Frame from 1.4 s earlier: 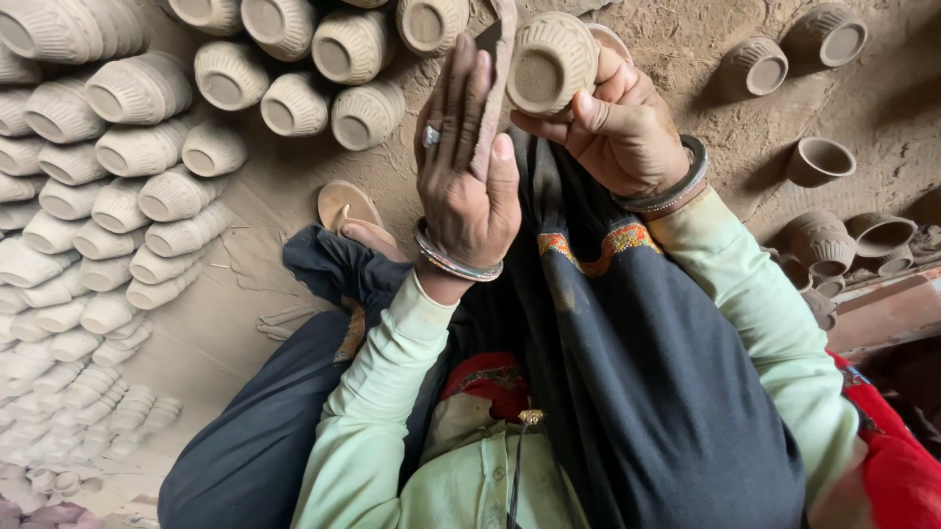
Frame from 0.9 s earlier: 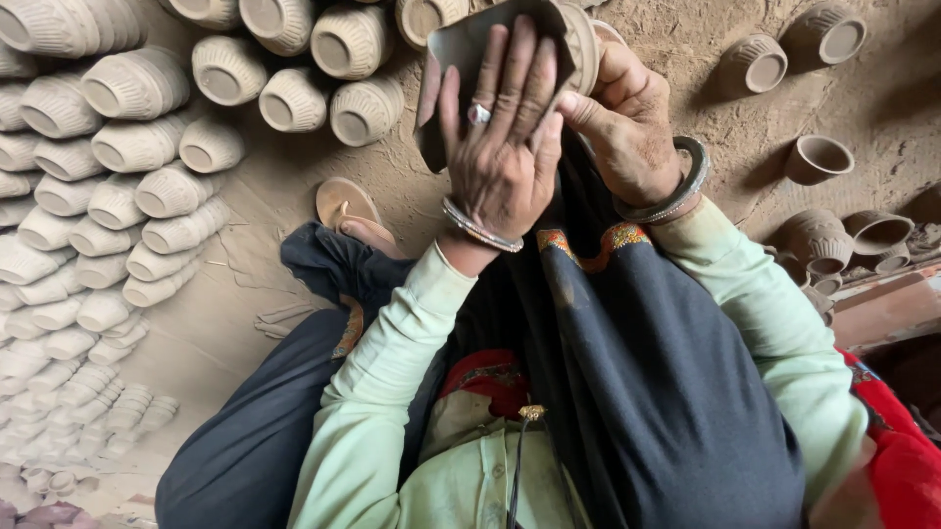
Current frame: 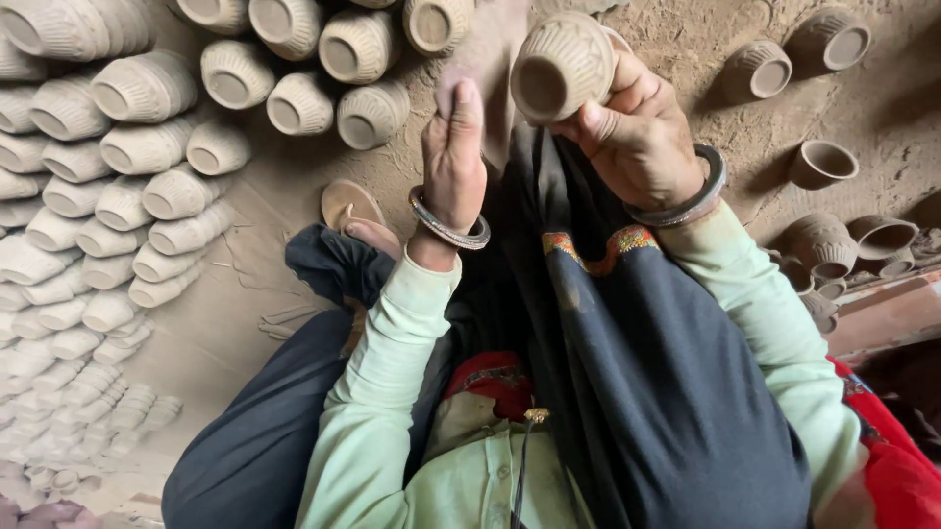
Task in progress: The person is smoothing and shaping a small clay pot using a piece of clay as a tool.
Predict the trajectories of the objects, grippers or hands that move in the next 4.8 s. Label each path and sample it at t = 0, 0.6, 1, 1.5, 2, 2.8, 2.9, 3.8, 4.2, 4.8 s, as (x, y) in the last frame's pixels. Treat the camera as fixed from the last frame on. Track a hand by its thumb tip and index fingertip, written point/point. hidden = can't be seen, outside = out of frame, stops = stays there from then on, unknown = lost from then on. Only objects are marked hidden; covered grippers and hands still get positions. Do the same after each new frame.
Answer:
small patterned clay pot: (560, 68) (561, 70) (564, 69) (565, 67) (556, 73) (553, 75) (556, 71) (515, 112) (517, 139) (564, 117)
dusty sandpaper sheet: (488, 71) (488, 79) (491, 81) (496, 85) (492, 86) (489, 84) (490, 84) (488, 58) (476, 71) (407, 63)
left hand: (471, 90)/(489, 77) (477, 116)/(497, 80) (484, 119)/(511, 111) (480, 115)/(507, 89) (474, 119)/(497, 92) (483, 116)/(509, 121) (486, 118)/(509, 101) (427, 66)/(487, 42) (479, 117)/(497, 79) (389, 105)/(407, 62)
right hand: (591, 107)/(566, 54) (617, 84)/(580, 36) (620, 79)/(576, 30) (569, 125)/(559, 67) (554, 136)/(554, 94) (555, 136)/(552, 102) (561, 128)/(556, 89) (526, 145)/(520, 142) (525, 149)/(549, 61) (599, 177)/(540, 70)

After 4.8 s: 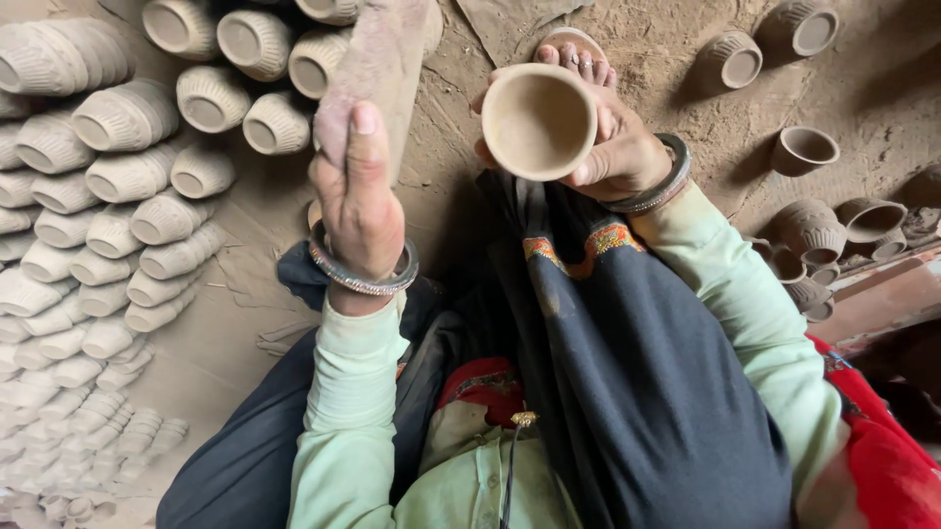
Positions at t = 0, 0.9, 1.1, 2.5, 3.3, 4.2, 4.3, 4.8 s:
small patterned clay pot: (538, 121) (560, 90) (571, 100) (534, 106) (526, 100) (605, 55) (624, 40) hidden
dusty sandpaper sheet: (379, 76) (392, 75) (430, 95) (423, 80) (507, 166) (460, 137) (419, 128) (236, 126)
left hand: (363, 119)/(381, 76) (395, 125)/(396, 63) (517, 146)/(534, 74) (484, 159)/(522, 131) (538, 179)/(548, 161) (428, 134)/(459, 89) (412, 123)/(438, 75) (177, 108)/(225, 46)
right hand: (575, 178)/(513, 76) (615, 34)/(535, 75) (600, 34)/(544, 48) (554, 60)/(522, 49) (542, 80)/(512, 69) (639, 51)/(662, 11) (660, 47)/(682, 10) unknown

